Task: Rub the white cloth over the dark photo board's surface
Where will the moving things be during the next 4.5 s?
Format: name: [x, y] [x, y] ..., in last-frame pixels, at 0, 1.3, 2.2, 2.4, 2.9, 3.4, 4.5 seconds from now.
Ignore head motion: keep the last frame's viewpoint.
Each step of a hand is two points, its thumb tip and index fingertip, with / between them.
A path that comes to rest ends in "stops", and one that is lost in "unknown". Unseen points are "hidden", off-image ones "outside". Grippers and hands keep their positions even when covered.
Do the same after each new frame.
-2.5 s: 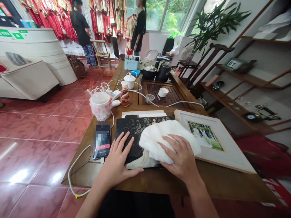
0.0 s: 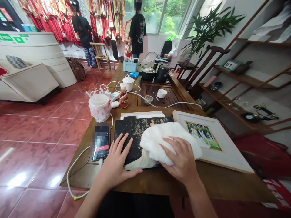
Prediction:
white fluffy cloth: [170, 142] [174, 141] [169, 142] [172, 141] [175, 141] [167, 139] [164, 132]
right hand: [161, 157]/[159, 146] [165, 154]/[165, 145] [161, 157]/[160, 147] [163, 155]/[163, 146] [166, 151]/[166, 144] [158, 154]/[157, 143] [157, 145]/[148, 125]

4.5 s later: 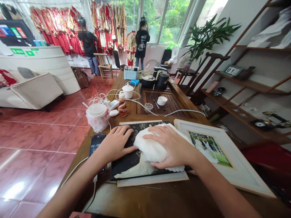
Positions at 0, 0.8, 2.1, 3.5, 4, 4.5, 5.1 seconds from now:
white fluffy cloth: [161, 147] [157, 142] [155, 142] [161, 142] [161, 145] [156, 148] [156, 147]
left hand: [138, 148]/[134, 133] [137, 163]/[135, 130] [137, 164]/[133, 130] [139, 167]/[136, 131] [141, 167]/[137, 131] [137, 166]/[136, 132] [136, 166]/[136, 132]
right hand: [153, 163]/[144, 139] [153, 164]/[137, 141] [154, 164]/[137, 143] [155, 157]/[141, 136] [156, 163]/[140, 139] [153, 173]/[135, 147] [154, 173]/[135, 148]

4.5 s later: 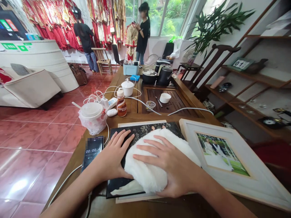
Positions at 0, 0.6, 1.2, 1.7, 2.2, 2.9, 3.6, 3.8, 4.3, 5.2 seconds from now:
white fluffy cloth: [160, 160] [160, 158] [163, 153] [166, 150] [159, 157] [165, 152] [169, 150] [169, 150] [162, 154] [172, 148]
left hand: [136, 179]/[136, 137] [135, 180]/[135, 137] [137, 180]/[134, 136] [137, 184]/[134, 137] [137, 179]/[134, 136] [137, 183]/[134, 137] [135, 186]/[132, 138] [136, 186]/[132, 138] unknown
right hand: [156, 194]/[133, 159] [158, 193]/[133, 160] [156, 181]/[136, 151] [157, 164]/[142, 139] [157, 190]/[134, 157] [159, 172]/[141, 147] [161, 166]/[145, 145] [162, 166]/[145, 145] [157, 186]/[137, 157] [159, 158]/[148, 138]

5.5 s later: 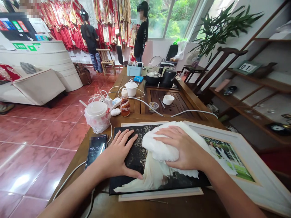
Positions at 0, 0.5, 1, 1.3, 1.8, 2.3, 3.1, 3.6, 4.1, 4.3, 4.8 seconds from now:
white fluffy cloth: [177, 147] [168, 154] [168, 152] [175, 149] [179, 147] [169, 152] [170, 152] [179, 147] [175, 149] [170, 152] [167, 154]
left hand: [143, 182]/[139, 136] [145, 176]/[141, 134] [144, 177]/[141, 134] [142, 181]/[139, 136] unknown
right hand: [166, 161]/[153, 141] [163, 187]/[143, 156] [162, 181]/[144, 154] [165, 166]/[150, 145] [166, 157]/[155, 137] [162, 183]/[143, 154] [164, 179]/[145, 152] [166, 155]/[155, 136] [165, 164]/[150, 142] [162, 181]/[143, 152] [162, 186]/[143, 155]

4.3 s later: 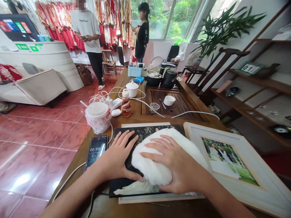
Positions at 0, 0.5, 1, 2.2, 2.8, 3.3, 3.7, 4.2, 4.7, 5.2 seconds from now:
white fluffy cloth: [169, 157] [165, 159] [175, 153] [173, 154] [169, 156] [174, 155] [168, 158] [174, 154] [172, 157] [169, 158]
right hand: [159, 188]/[141, 157] [160, 193]/[140, 160] [165, 165]/[151, 144] [163, 169]/[149, 147] [162, 180]/[145, 153] [163, 170]/[149, 147] [162, 187]/[143, 158] [164, 169]/[150, 147] [164, 175]/[148, 151] [163, 186]/[143, 158]

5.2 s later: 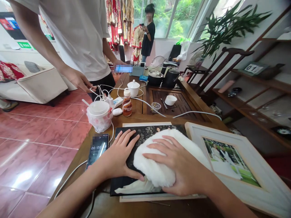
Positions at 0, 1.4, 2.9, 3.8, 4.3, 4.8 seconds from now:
white fluffy cloth: [170, 158] [175, 155] [171, 157] [168, 158] [172, 155] [176, 155]
right hand: [163, 186]/[144, 158] [165, 170]/[149, 147] [163, 182]/[145, 158] [163, 193]/[143, 162] [163, 177]/[146, 153] [165, 167]/[152, 147]

